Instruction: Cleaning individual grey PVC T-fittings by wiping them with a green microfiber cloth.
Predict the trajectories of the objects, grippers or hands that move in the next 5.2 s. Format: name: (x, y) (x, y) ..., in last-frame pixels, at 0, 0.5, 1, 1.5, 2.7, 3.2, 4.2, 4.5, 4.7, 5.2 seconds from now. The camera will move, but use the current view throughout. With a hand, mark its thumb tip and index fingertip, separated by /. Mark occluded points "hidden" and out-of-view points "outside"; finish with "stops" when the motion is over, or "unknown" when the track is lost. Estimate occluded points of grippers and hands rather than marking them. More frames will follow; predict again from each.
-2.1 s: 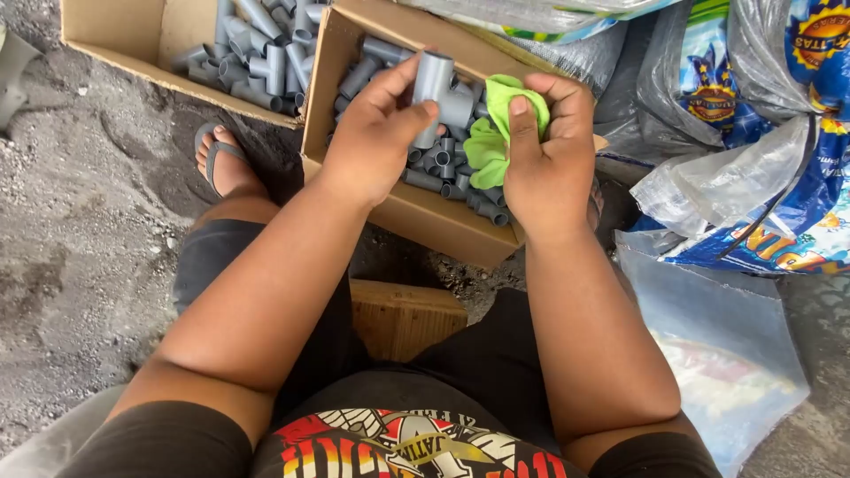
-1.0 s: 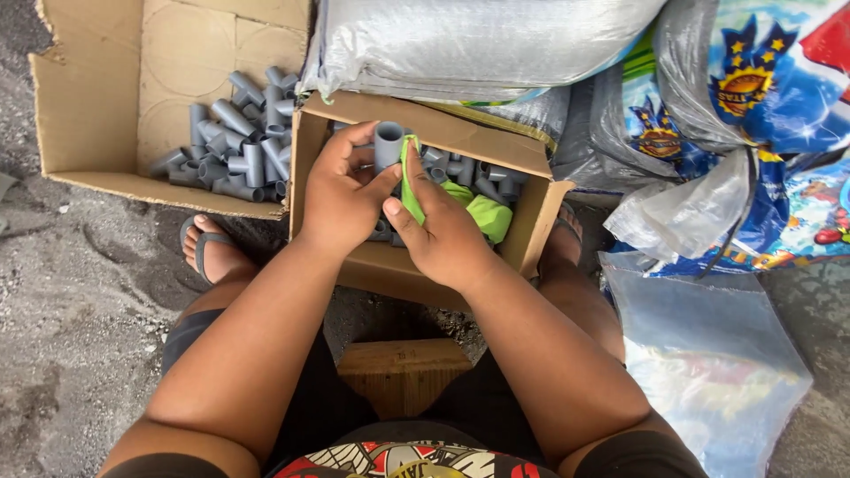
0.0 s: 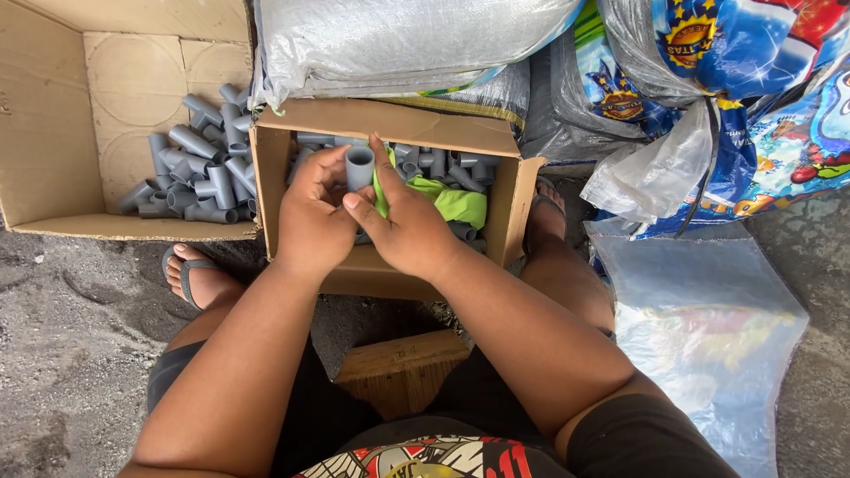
green microfiber cloth: (436, 199) (413, 205) (418, 206) (389, 197) (375, 189) (369, 191) (368, 179) (376, 198) (386, 197) (383, 201)
grey PVC T-fitting: (359, 169) (341, 161) (350, 164) (358, 164) (333, 160) (320, 160) (334, 156) (337, 150) (351, 164) (349, 168)
left hand: (367, 188)/(344, 148) (355, 183)/(329, 142) (361, 188)/(337, 146) (366, 186)/(343, 142) (351, 179)/(330, 138) (340, 174)/(312, 143) (328, 160)/(320, 149) (332, 165)/(308, 138) (359, 184)/(328, 158) (354, 186)/(319, 170)
right hand: (351, 201)/(376, 137) (331, 223)/(362, 150) (341, 201)/(364, 138) (344, 196)/(367, 129) (356, 196)/(357, 151) (337, 212)/(347, 145) (357, 197)/(350, 153) (379, 175)/(369, 144) (358, 194)/(359, 178) (341, 206)/(368, 148)

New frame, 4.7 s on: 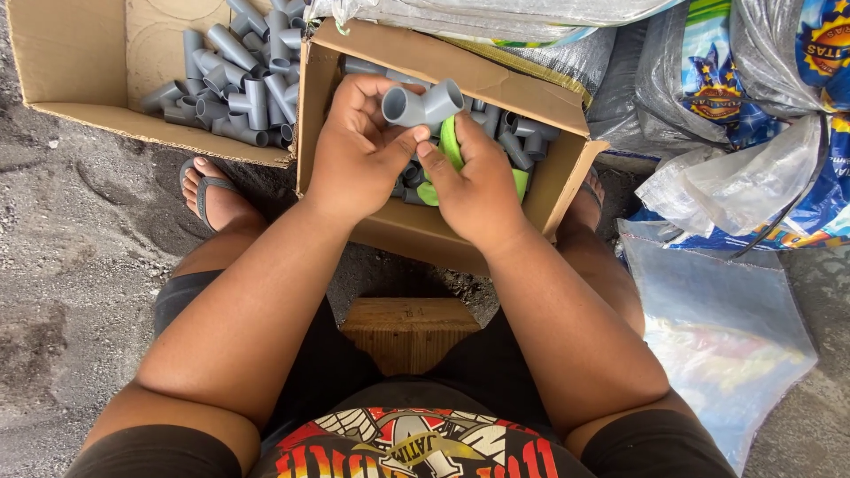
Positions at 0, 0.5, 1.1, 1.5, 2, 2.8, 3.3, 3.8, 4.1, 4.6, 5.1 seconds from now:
green microfiber cloth: (452, 153) (446, 156) (456, 165) (458, 162) (435, 156) (441, 157) (434, 143) (435, 156) (434, 152) (431, 146) (435, 132)
grey PVC T-fitting: (422, 106) (419, 112) (405, 93) (406, 99) (395, 101) (419, 108) (418, 106) (421, 106) (409, 101) (404, 101) (410, 124)
left hand: (425, 132)/(400, 95) (420, 132)/(386, 106) (414, 116)/(389, 85) (420, 122)/(387, 98) (409, 116)/(375, 119) (373, 80)/(396, 154) (392, 88)/(389, 153) (418, 134)/(402, 111) (414, 128)/(395, 110) (415, 125)/(397, 103) (411, 119)/(417, 91)
right hand: (424, 143)/(425, 125) (404, 152)/(439, 92) (388, 189)/(438, 100) (383, 185)/(442, 93) (393, 154)/(424, 73) (373, 181)/(393, 104) (396, 161)/(430, 83) (413, 131)/(454, 72) (417, 132)/(456, 65) (450, 119)/(443, 82) (427, 133)/(433, 101)

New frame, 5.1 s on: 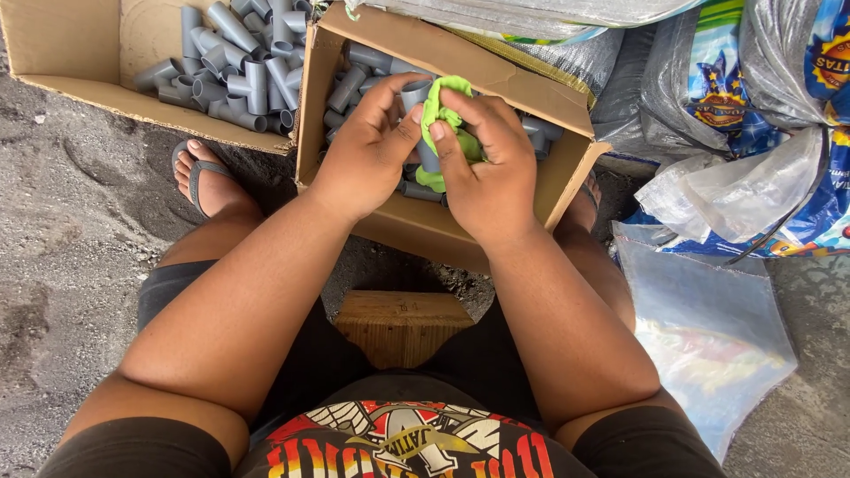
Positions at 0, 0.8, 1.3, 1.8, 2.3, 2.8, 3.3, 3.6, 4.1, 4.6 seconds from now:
green microfiber cloth: (446, 126) (424, 147) (427, 151) (430, 158) (444, 165) (447, 141) (441, 139) (446, 148) (457, 144) (442, 148)
grey PVC T-fitting: (421, 117) (403, 123) (402, 123) (411, 120) (415, 117) (399, 100) (416, 100) (421, 102) (420, 123) (415, 115)
left hand: (423, 112)/(429, 83) (421, 114)/(424, 69) (427, 116)/(436, 85) (417, 133)/(424, 72) (432, 129)/(422, 86) (403, 94)/(401, 70) (413, 122)/(393, 89) (412, 123)/(398, 90) (415, 107)/(406, 91) (425, 120)/(414, 95)
right hand: (438, 127)/(446, 94) (440, 118)/(426, 147) (442, 120)/(422, 148) (448, 113)/(423, 147) (439, 119)/(427, 156) (441, 144)/(436, 127) (418, 146)/(440, 74) (409, 154)/(432, 83) (452, 134)/(470, 73) (405, 158)/(436, 92)

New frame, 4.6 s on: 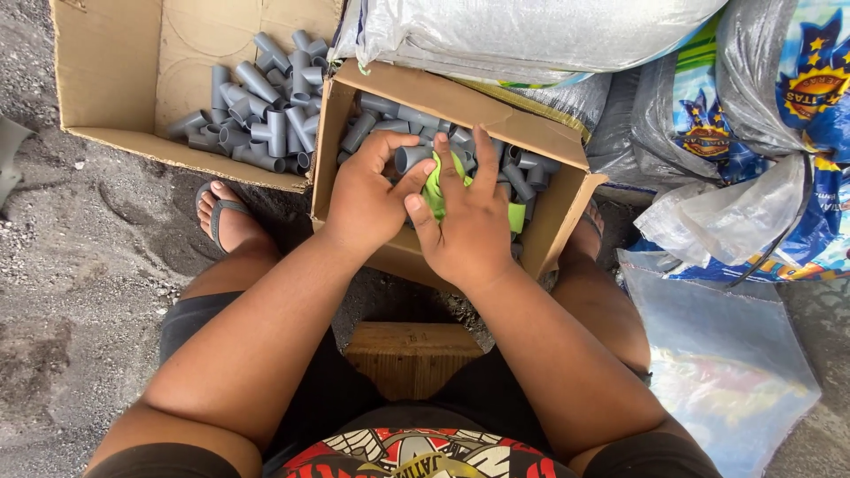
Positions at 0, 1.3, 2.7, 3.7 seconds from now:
left hand: (428, 162)/(417, 141) (439, 179)/(430, 154) (412, 183)/(424, 178) (407, 184)/(417, 196)
right hand: (410, 196)/(437, 138) (450, 171)/(446, 151) (447, 173)/(442, 158) (450, 172)/(447, 163)

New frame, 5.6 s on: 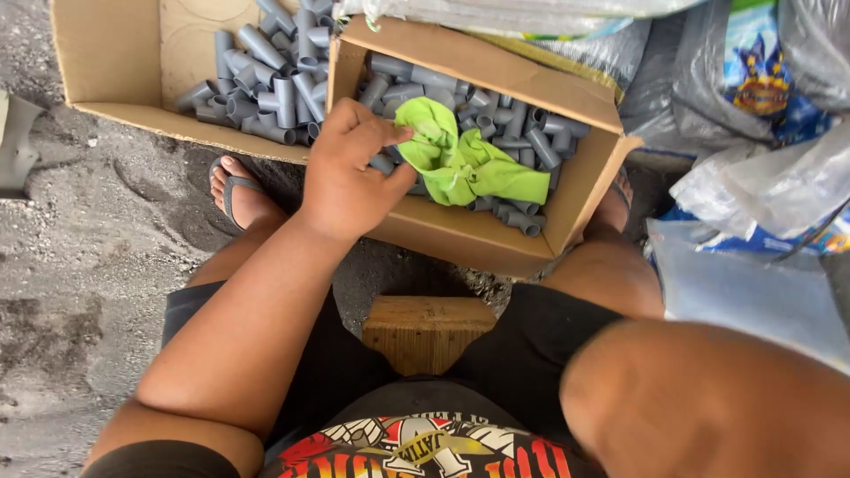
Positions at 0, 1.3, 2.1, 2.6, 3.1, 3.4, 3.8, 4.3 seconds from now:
green microfiber cloth: (460, 159) (457, 168) (451, 149) (455, 139) (441, 149) (441, 159) (440, 167) (433, 166)
grey PVC T-fitting: (385, 159) (441, 123) (431, 147) (427, 135) (401, 131) (398, 103) (411, 127) (303, 101)
left hand: (408, 152)/(409, 133) (425, 146)/(429, 144) (439, 154)/(438, 133) (417, 114)/(401, 118) (363, 102)/(395, 124) (353, 89)/(389, 124) (381, 111)/(394, 139) (293, 102)/(299, 94)
right hand: outside/(767, 477) (493, 123)/(485, 104) (457, 146)/(459, 97) (431, 166)/(445, 101) (427, 171)/(426, 115) (420, 169)/(406, 137) (448, 129)/(427, 103) (431, 131)/(421, 112)

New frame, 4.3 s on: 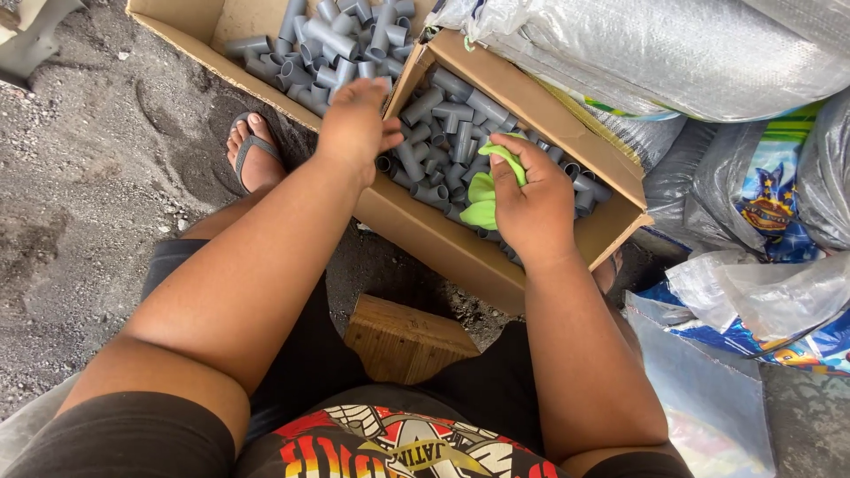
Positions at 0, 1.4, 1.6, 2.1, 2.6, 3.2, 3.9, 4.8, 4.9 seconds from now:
green microfiber cloth: (489, 189) (713, 238) (661, 231) (586, 204) (552, 176) (537, 171) (529, 154) (529, 167) (535, 176)
grey PVC T-fitting: hidden hidden (480, 177) (544, 131) (529, 146) (533, 134) (513, 121) (523, 128) (522, 126)
left hand: (373, 88)/(375, 82) (442, 204)/(447, 184) (477, 177)/(479, 164) (541, 118)/(529, 84) (538, 142)/(542, 103) (534, 113)/(548, 98) (499, 94)/(519, 84) (518, 126)/(535, 94) (518, 124)/(534, 93)
right hand: (499, 157)/(494, 137) (841, 243)/(806, 178) (747, 198)/(731, 177) (606, 173)/(621, 151) (559, 174)/(577, 138) (552, 160)/(569, 130) (528, 172)/(562, 111) (518, 173)/(551, 119) (506, 179)/(549, 123)

